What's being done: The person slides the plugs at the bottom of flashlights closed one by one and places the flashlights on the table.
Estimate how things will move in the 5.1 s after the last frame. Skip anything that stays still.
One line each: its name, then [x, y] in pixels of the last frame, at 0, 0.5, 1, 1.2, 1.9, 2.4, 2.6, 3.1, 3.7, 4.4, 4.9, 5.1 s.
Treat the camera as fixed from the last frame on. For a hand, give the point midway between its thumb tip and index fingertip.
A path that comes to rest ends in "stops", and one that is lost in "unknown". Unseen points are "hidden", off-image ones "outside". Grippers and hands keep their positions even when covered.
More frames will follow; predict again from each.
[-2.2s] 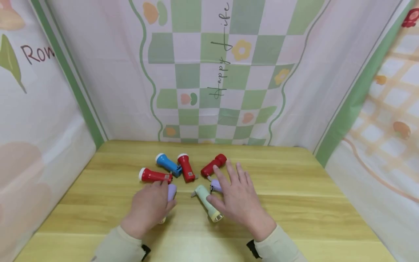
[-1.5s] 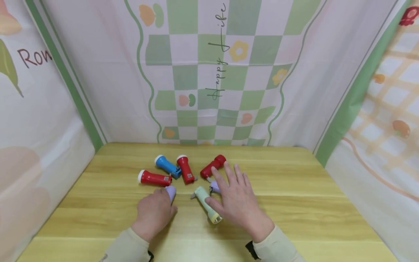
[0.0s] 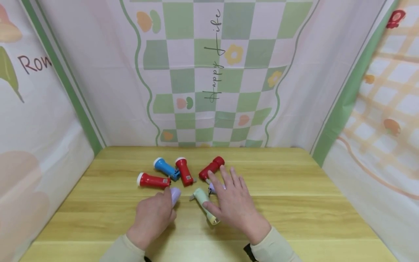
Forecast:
lavender flashlight with yellow rim: [170, 204] [178, 201] [185, 202] [188, 203] [190, 203] [190, 203] [190, 202] [191, 203] stops
left hand: [178, 199] [189, 197] [197, 196] [200, 197] [204, 197] [208, 196] stops
right hand: [215, 187] [213, 187] [209, 186] [207, 187] [206, 193] [204, 193] [204, 193] [203, 195] stops

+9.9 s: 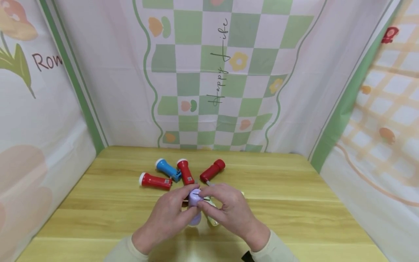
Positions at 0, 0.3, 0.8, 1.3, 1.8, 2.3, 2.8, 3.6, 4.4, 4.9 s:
lavender flashlight with yellow rim: [194, 207] [195, 208] [193, 208] [193, 209] [192, 209] [192, 209] [192, 209] [190, 208] [186, 208] [186, 206]
left hand: [209, 196] [210, 197] [209, 197] [208, 197] [207, 197] [208, 198] [208, 197] [207, 197] [205, 194] [202, 192]
right hand: [206, 201] [207, 202] [205, 201] [204, 201] [203, 201] [203, 202] [203, 201] [201, 201] [198, 193] [198, 192]

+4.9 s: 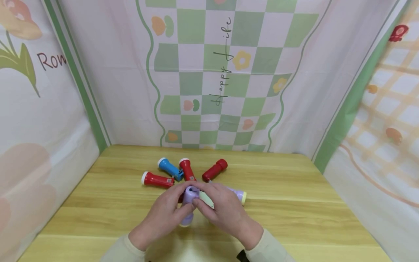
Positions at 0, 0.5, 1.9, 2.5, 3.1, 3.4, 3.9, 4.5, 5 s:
lavender flashlight with yellow rim: [189, 205] [183, 198] [184, 196] [182, 194] [181, 192] [181, 191] [175, 185] [161, 180] [144, 178]
left hand: [204, 192] [197, 189] [199, 194] [197, 195] [192, 194] [189, 192] [183, 182] [169, 176] [153, 175]

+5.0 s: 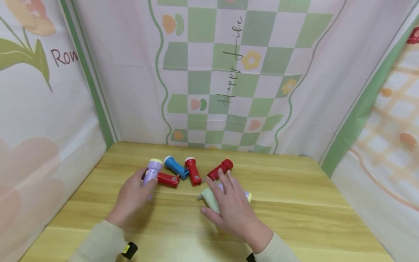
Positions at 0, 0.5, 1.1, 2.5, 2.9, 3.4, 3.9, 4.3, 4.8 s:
lavender flashlight with yellow rim: [151, 175] [135, 174] [130, 174] [138, 178] [140, 179] stops
left hand: [159, 173] [147, 173] [142, 177] [148, 180] [150, 180] [150, 180] [150, 179] [152, 174] [164, 171]

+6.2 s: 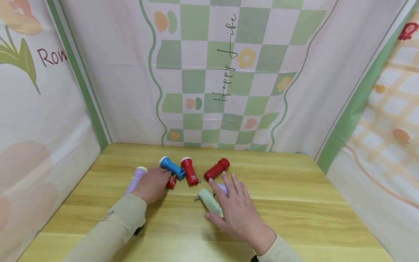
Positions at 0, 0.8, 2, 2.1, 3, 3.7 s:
red flashlight with white rim: [160, 180] [160, 181] [162, 180] [162, 180] [166, 180] [171, 180]
left hand: [177, 180] [177, 182] [179, 184] [179, 185] [183, 182] [188, 178]

